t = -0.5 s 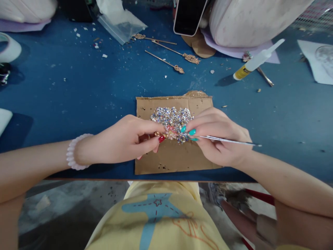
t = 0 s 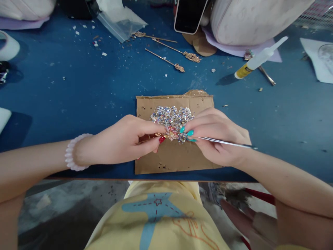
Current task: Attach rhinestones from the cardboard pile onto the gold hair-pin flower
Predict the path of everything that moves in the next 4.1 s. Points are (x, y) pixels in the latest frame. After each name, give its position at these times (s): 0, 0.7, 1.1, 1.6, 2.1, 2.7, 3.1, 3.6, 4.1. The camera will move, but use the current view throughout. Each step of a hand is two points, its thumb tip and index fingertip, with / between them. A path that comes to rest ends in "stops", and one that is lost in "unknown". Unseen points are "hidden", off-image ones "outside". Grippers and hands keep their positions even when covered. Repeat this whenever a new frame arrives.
metal tweezers: (216, 141) (221, 140) (224, 135) (223, 133) (223, 136) (221, 139) (221, 141) (226, 137) (231, 140)
right hand: (192, 133)/(189, 140) (192, 133)/(191, 140) (196, 131)/(191, 140) (196, 129)/(193, 139) (197, 132)/(192, 142) (193, 133)/(189, 141) (194, 134)/(189, 143) (199, 132)/(193, 142) (200, 135)/(194, 145)

